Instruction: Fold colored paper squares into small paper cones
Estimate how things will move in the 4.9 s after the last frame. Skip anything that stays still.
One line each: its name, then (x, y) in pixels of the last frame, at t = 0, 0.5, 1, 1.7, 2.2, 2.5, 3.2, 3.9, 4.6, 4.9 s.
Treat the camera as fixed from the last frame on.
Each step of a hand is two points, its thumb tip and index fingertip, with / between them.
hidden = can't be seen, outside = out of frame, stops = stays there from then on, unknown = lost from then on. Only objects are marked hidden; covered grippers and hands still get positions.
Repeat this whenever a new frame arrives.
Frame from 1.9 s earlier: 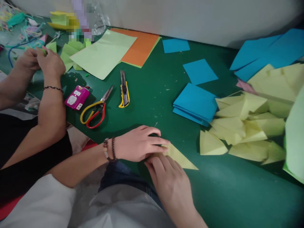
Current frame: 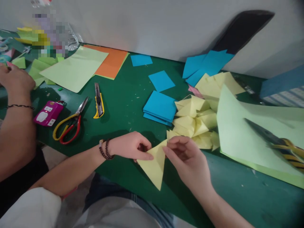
yellow paper square: (155, 164) (156, 170) (156, 158) (154, 160) (159, 155) (153, 155) (161, 149) (152, 152) (152, 159) (152, 157)
left hand: (155, 159)/(142, 156) (153, 168)/(140, 162) (159, 155)/(155, 150) (157, 138)/(153, 141) (152, 142)/(161, 137) (156, 148)/(163, 136) (151, 147)/(161, 135) (150, 144)/(146, 137) (152, 197)/(149, 164) (141, 164)/(146, 157)
right hand: (165, 146)/(170, 143) (169, 143)/(174, 142) (162, 149)/(168, 147) (161, 154)/(165, 153) (165, 145)/(170, 145) (160, 150)/(159, 146) (164, 156)/(160, 142) (159, 168)/(164, 146) (166, 167)/(157, 170) (164, 159)/(158, 153)

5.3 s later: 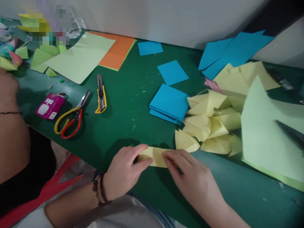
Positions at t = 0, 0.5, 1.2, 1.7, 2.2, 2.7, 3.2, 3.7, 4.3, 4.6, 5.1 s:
left hand: (143, 161)/(151, 160) (148, 162)/(153, 161) (146, 161)/(152, 160) (146, 161)/(151, 161) (143, 162)/(151, 159) (143, 163)/(149, 159) (144, 163)/(151, 158) (144, 163)/(150, 159) (142, 161)/(151, 156) (136, 154)/(150, 150) (142, 160)/(149, 152)
right hand: (170, 157)/(164, 156) (168, 157)/(161, 153) (167, 157)/(161, 152) (167, 155)/(162, 151) (166, 156)/(161, 151) (170, 193)/(163, 186) (151, 196)/(149, 194) (152, 195)/(151, 188) (177, 182)/(176, 181) (158, 166)/(157, 170) (165, 174)/(162, 170)

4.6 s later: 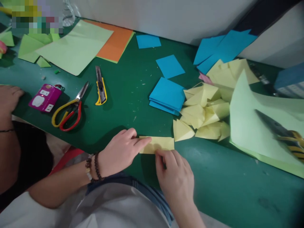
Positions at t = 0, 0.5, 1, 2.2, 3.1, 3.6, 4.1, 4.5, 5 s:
yellow paper square: (156, 145) (157, 146) (156, 154) (155, 165) (153, 152) (154, 152) (153, 151) (153, 152) (156, 153)
left hand: (138, 143)/(151, 139) (144, 148)/(150, 141) (143, 150)/(147, 152) (134, 159)/(139, 166) (142, 154)/(149, 151) (142, 152)/(149, 148) (140, 151)/(148, 147) (139, 152)/(147, 147) (142, 152)/(148, 148)
right hand: (159, 152)/(157, 157) (165, 158)/(163, 155) (178, 162)/(166, 157) (175, 177)/(164, 172) (164, 152)/(160, 149) (164, 151)/(160, 148) (164, 151)/(161, 147) (164, 152)/(162, 148) (170, 168)/(168, 160)

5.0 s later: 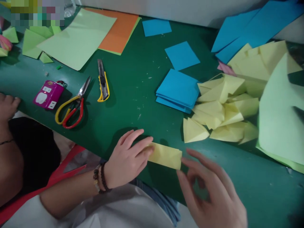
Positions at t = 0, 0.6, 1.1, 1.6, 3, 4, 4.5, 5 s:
left hand: (147, 153)/(153, 149) (146, 154)/(153, 148) (146, 154)/(153, 149) (144, 155)/(153, 148) (147, 153)/(156, 152) (148, 163)/(151, 162) (150, 165)/(156, 161) (152, 168)/(156, 164)
right hand: (179, 173)/(176, 164) (144, 205)/(146, 183) (166, 195)/(163, 181) (170, 172)/(168, 170) (178, 162)/(179, 155) (180, 184)/(169, 177) (175, 180)/(167, 176) (175, 176)/(170, 174)

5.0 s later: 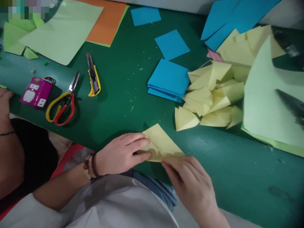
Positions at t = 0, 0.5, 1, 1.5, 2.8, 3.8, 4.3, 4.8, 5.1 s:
left hand: (146, 157)/(150, 153) (145, 159)/(156, 155) (144, 156)/(153, 153) (144, 157)/(154, 154) (142, 156)/(153, 154) (139, 153)/(156, 146) (145, 155)/(152, 153) (140, 163)/(149, 157) (140, 164)/(148, 159)
right hand: (168, 163)/(163, 161) (164, 156)/(159, 153) (164, 155)/(159, 152) (164, 155)/(160, 152) (174, 179)/(172, 176) (147, 166)/(144, 171) (179, 156)/(171, 154) (170, 166)/(159, 163) (165, 155)/(160, 153)

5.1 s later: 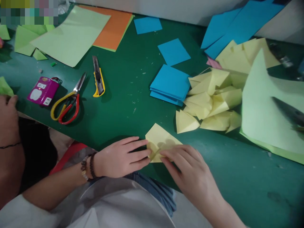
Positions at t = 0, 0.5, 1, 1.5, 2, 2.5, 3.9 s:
yellow paper square: (161, 144) (161, 143) (161, 143) (162, 143) (164, 144) (164, 144) (165, 154)
left hand: (141, 165)/(149, 160) (142, 165)/(155, 162) (141, 164)/(155, 162) (140, 165)/(154, 163) (138, 164)/(154, 162) (137, 164)/(156, 163) (145, 169)/(153, 157)
right hand: (166, 156)/(161, 154) (164, 153)/(159, 149) (165, 152)/(161, 147) (170, 158)/(167, 153) (161, 185)/(159, 166) (179, 168)/(179, 168) (177, 173)/(165, 168)

